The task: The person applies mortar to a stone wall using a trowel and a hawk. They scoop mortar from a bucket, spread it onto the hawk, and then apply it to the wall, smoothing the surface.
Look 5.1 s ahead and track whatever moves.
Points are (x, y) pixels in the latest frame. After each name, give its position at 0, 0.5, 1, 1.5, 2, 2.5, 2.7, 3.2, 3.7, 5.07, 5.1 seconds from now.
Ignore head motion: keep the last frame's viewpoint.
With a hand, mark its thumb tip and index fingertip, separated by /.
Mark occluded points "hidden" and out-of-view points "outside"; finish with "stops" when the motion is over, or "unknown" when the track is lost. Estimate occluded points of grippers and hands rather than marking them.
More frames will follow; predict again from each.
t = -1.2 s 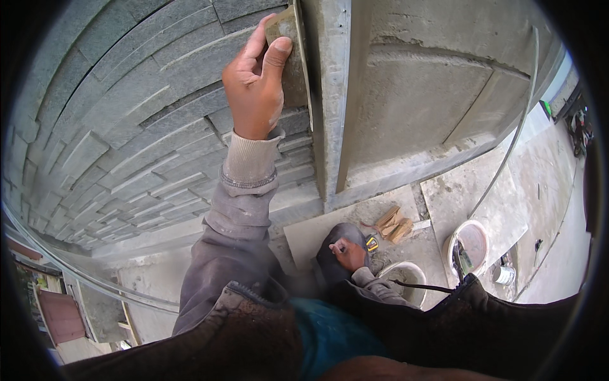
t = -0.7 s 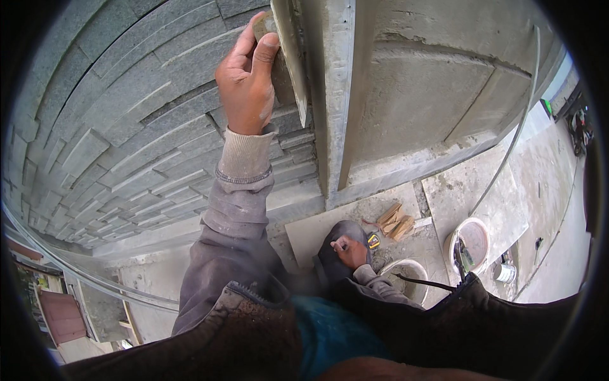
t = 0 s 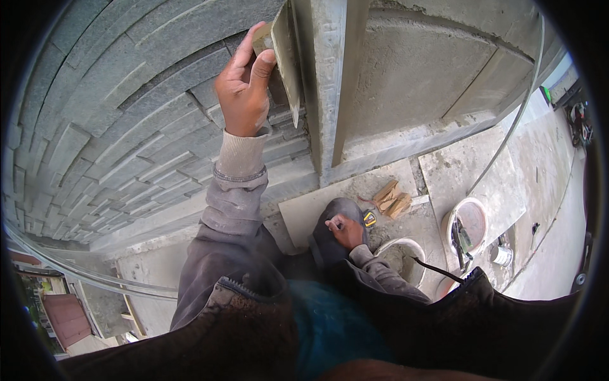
wooden plastering float: (283, 57) (297, 86) (290, 71) (286, 108) (296, 102) (288, 133) (295, 124) (308, 131) (299, 147) (310, 148) (310, 148)
left hand: (268, 50)/(256, 23) (279, 82)/(266, 47) (278, 61)/(264, 35) (275, 112)/(266, 81) (291, 100)/(280, 75) (281, 138)/(273, 112) (284, 128)/(276, 104) (306, 137)/(293, 118) (293, 155)/(285, 135) (307, 154)/(300, 139) (308, 155)/(301, 140)

